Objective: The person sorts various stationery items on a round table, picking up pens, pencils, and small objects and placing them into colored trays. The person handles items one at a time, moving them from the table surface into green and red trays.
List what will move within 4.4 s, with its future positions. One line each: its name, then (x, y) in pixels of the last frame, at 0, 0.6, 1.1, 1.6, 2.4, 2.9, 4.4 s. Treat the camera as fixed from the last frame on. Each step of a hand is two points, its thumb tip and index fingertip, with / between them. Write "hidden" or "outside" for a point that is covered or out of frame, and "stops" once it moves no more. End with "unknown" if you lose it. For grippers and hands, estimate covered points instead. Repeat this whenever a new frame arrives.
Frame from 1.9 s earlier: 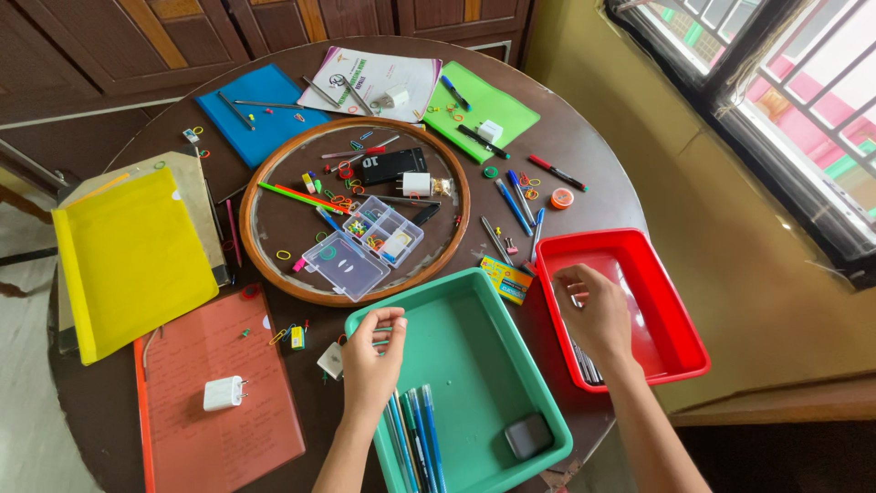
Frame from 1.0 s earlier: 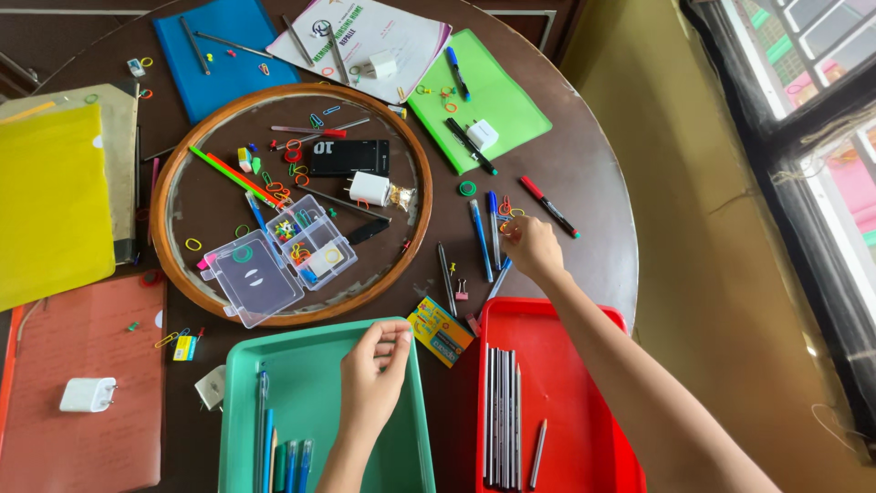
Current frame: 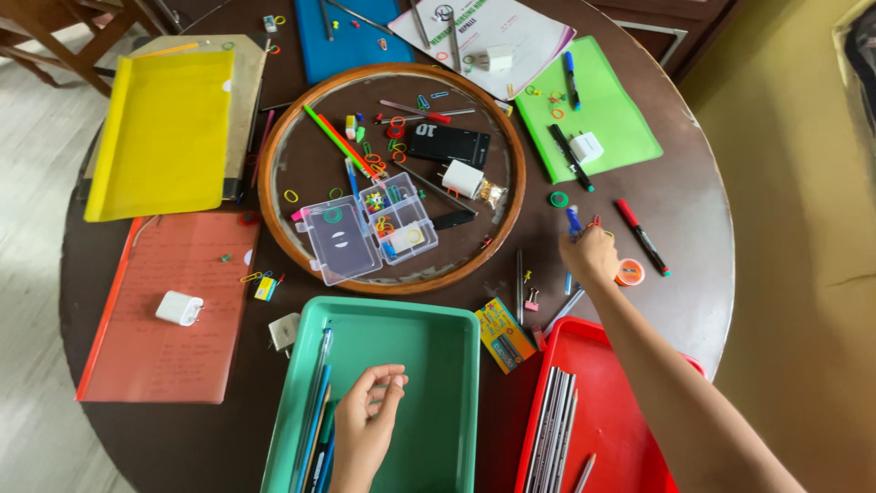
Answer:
light blue pen: (568, 264) (427, 386) (357, 466) (341, 461) (348, 451) stops
white pen with blue cap: (576, 231) (451, 340) (381, 433) (376, 449) (304, 389) (307, 446) hidden
left hand: (398, 377)/(402, 371) (291, 419)/(305, 409) outside/(329, 487) outside outside outside/(310, 486) (392, 378)/(390, 351)
right hand: (567, 235)/(582, 245) (432, 327)/(435, 351) (358, 442)/(380, 459) (362, 457)/(376, 450) (304, 388)/(320, 344) (316, 408)/(312, 391) (510, 366)/(513, 354)

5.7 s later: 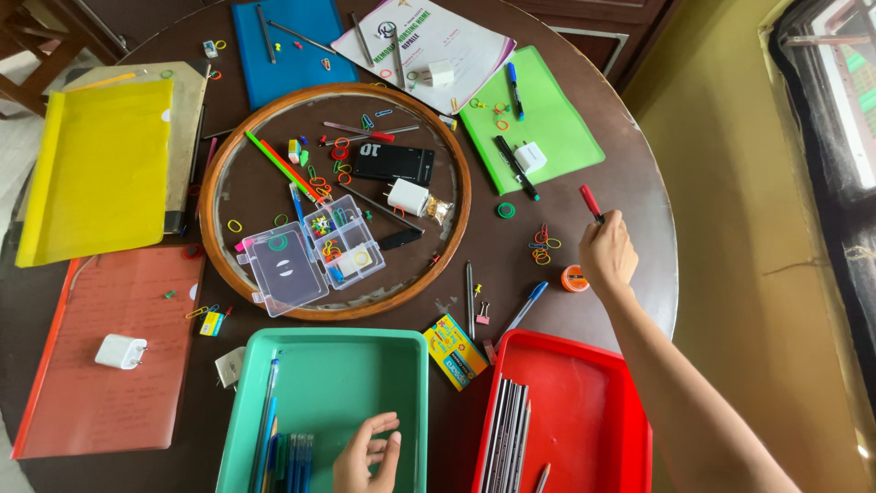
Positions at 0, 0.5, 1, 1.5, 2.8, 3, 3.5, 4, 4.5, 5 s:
black marker with red cap: (598, 216) (476, 286) (351, 450) (328, 486) (327, 475) stops
grey striped pencil: (386, 211) (386, 211) (386, 211) (386, 211) (386, 211) (386, 211) (379, 199) (396, 212) (487, 332) (560, 455)
left hand: (395, 436)/(391, 415) (372, 451)/(372, 433) outside/(285, 473) outside (284, 383)/(282, 339) (336, 374)/(323, 320) (331, 377)/(334, 310) (322, 380)/(338, 316) (337, 382)/(337, 310) (328, 429)/(315, 380)
right hand: (593, 224)/(603, 227) (477, 293)/(462, 302) (334, 447)/(349, 381) (315, 471)/(317, 444) (365, 363)/(366, 342) (407, 304)/(406, 287) (418, 225)/(424, 218) (436, 224)/(441, 219) (564, 308)/(555, 293) (613, 440)/(625, 419)

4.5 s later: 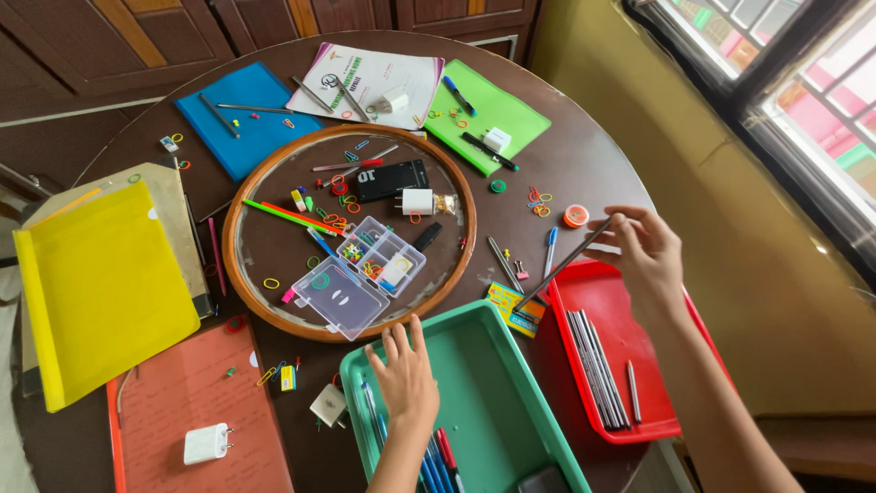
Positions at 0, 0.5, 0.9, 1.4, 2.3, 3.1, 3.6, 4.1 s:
grey striped pencil: (564, 263) (665, 326) (637, 333) (617, 356) (601, 352) hidden hidden hidden
left hand: (430, 383)/(410, 316) (457, 408)/(434, 364) outside/(628, 435) (669, 460)/(630, 390) (661, 453)/(610, 397) (451, 329)/(436, 319) (232, 332)/(211, 325) (195, 323)/(192, 308)
right hand: (618, 217)/(603, 213) (698, 295)/(698, 278) (657, 297)/(654, 282) (606, 318)/(601, 305) (624, 377)/(618, 361) (507, 295)/(504, 287) (350, 302)/(352, 295) (238, 286)/(238, 280)

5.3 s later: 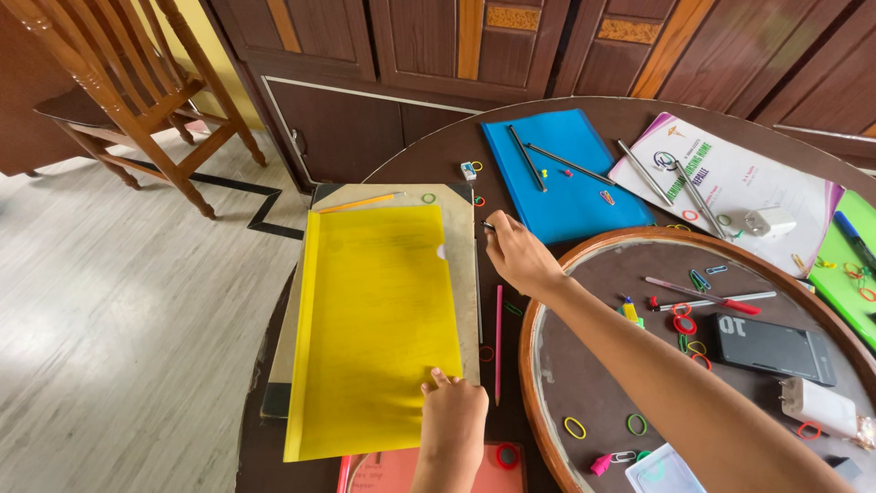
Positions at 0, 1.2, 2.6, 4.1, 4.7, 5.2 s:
dark striped pencil: (513, 229) (502, 249) (536, 273) (529, 294) (495, 291) (751, 348)
silver striped pencil: (479, 294) (479, 294) (479, 294) (479, 294) (475, 328) (708, 372)
left hand: (452, 417)/(461, 413) (454, 416)/(462, 415) (484, 406)/(451, 367) (480, 395)/(459, 379) stops
right hand: (491, 244)/(493, 235) (481, 272)/(475, 230) (494, 300)/(483, 275) (494, 271)/(476, 270) (462, 278)/(476, 279) (695, 324)/(682, 336)

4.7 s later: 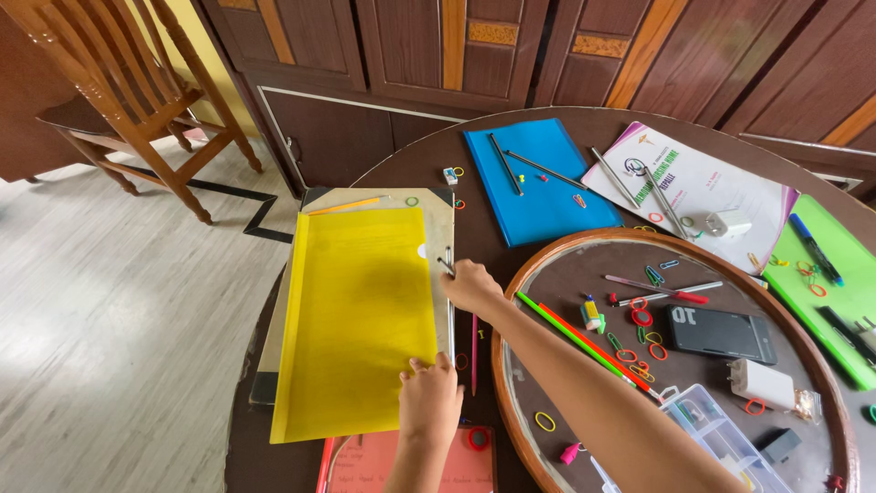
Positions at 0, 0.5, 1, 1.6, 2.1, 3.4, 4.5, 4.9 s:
dark striped pencil: (472, 289) (645, 311) outside outside outside outside outside outside
silver striped pencil: (450, 322) (729, 403) outside outside outside outside outside outside
left hand: (459, 385)/(435, 365) (459, 384)/(433, 366) outside outside outside outside outside outside
right hand: (441, 276)/(455, 278) (630, 308)/(622, 320) outside outside outside outside outside outside

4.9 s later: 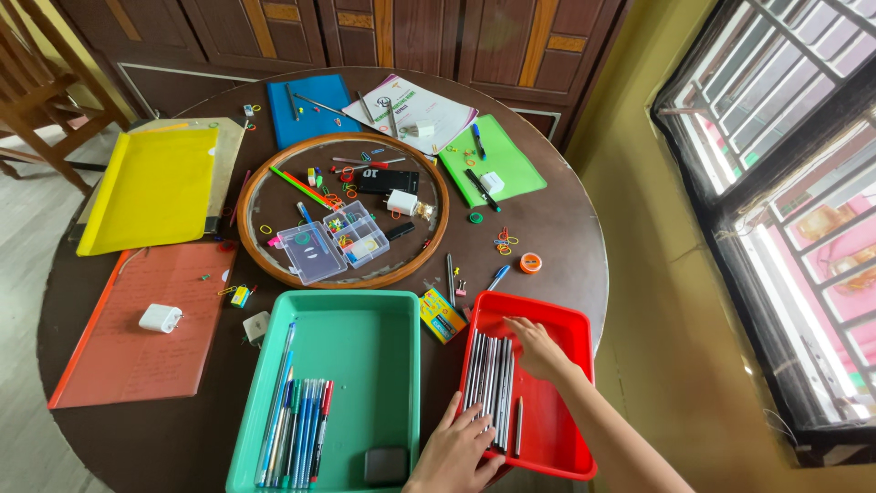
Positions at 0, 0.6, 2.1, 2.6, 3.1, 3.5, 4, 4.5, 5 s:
dark grey pencil: (391, 118) (391, 118) (391, 118) (391, 118) (391, 118) (391, 118) (389, 108) (391, 100) (447, 166)
left hand: (500, 461)/(488, 434) (484, 447)/(481, 418) (366, 269)/(348, 250) (302, 236)/(291, 223) (294, 223)/(291, 192) (297, 227)/(298, 201) (299, 213)/(301, 210) (292, 230)/(298, 212) (295, 229)/(290, 197)
right hand: (531, 352)/(507, 319) (525, 409)/(533, 387) (480, 270)/(480, 266) (462, 249)/(464, 246) (391, 180)/(393, 178) (405, 131)/(404, 127) (390, 126)/(384, 125) (404, 108)/(400, 103) (475, 167)/(475, 166)

